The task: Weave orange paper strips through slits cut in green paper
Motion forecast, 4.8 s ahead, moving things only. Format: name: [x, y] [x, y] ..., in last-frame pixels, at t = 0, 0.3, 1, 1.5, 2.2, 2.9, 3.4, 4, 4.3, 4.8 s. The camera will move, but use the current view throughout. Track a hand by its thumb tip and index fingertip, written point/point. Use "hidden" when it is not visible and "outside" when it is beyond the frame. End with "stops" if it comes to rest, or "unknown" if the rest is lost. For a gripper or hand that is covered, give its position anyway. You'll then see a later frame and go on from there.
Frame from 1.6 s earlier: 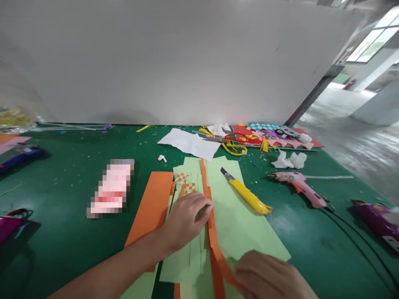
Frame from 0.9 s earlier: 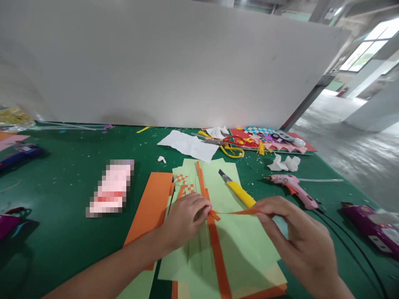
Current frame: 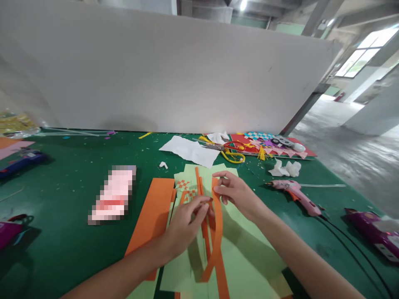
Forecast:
long orange paper strip: [218, 228] [209, 227] [200, 220] [200, 220] [198, 219] [196, 227] [193, 233] [189, 235] [188, 236] [187, 239]
left hand: [207, 206]/[213, 204] [212, 203]/[211, 205] [212, 197]/[214, 210] [213, 199]/[215, 211] [216, 206]/[215, 214] [215, 207]/[216, 217] [215, 207]/[217, 216] [212, 204]/[214, 221] [214, 206]/[215, 219] [211, 203]/[216, 218]
right hand: [213, 187]/[214, 177] [214, 187]/[215, 178] [210, 197]/[206, 204] [209, 194]/[211, 202] [210, 190]/[213, 201] [207, 195]/[210, 204] [207, 195]/[211, 204] [211, 190]/[215, 204] stops

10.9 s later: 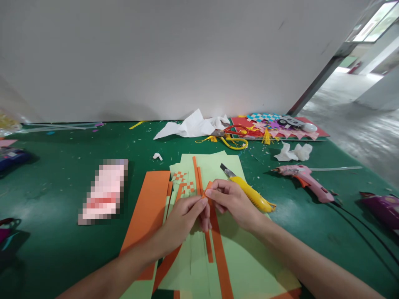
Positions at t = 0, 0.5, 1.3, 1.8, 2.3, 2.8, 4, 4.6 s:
long orange paper strip: [181, 239] [184, 233] [185, 232] [188, 227] [189, 225] [190, 223] [192, 219] [193, 217]

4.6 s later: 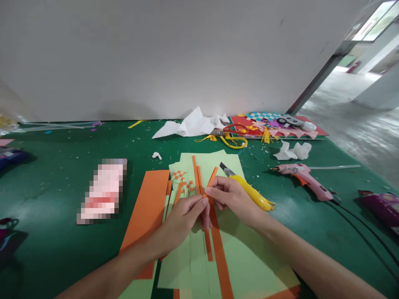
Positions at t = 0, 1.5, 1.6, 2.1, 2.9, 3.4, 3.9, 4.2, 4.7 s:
long orange paper strip: [193, 216] [197, 210] [197, 210] [199, 206] [202, 202] [204, 200] [205, 198] [207, 196] [207, 194]

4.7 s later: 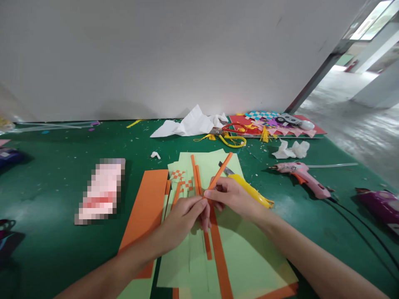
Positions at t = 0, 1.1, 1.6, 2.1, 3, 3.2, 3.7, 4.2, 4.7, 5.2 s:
long orange paper strip: [206, 194] [210, 190] [210, 188] [213, 185] [215, 182] [215, 183] [216, 181] [218, 177] [220, 176] [219, 173]
left hand: [207, 198]/[207, 222] [207, 199]/[208, 222] [207, 198]/[208, 221] [207, 198]/[208, 219] [208, 198]/[210, 217] stops
right hand: [203, 192]/[212, 200] [205, 192]/[214, 199] [204, 192]/[214, 201] [207, 189]/[214, 197] [205, 191]/[212, 202] [206, 191]/[213, 202] [206, 191]/[214, 202] [209, 186]/[215, 195] [206, 191]/[214, 202] [206, 191]/[214, 200]

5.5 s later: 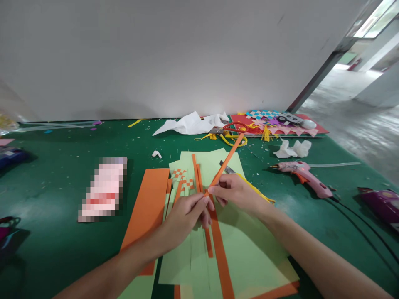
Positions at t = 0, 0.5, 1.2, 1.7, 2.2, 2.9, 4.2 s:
long orange paper strip: [221, 171] [219, 170] [224, 167] [225, 165] [229, 163] [227, 162] [230, 159]

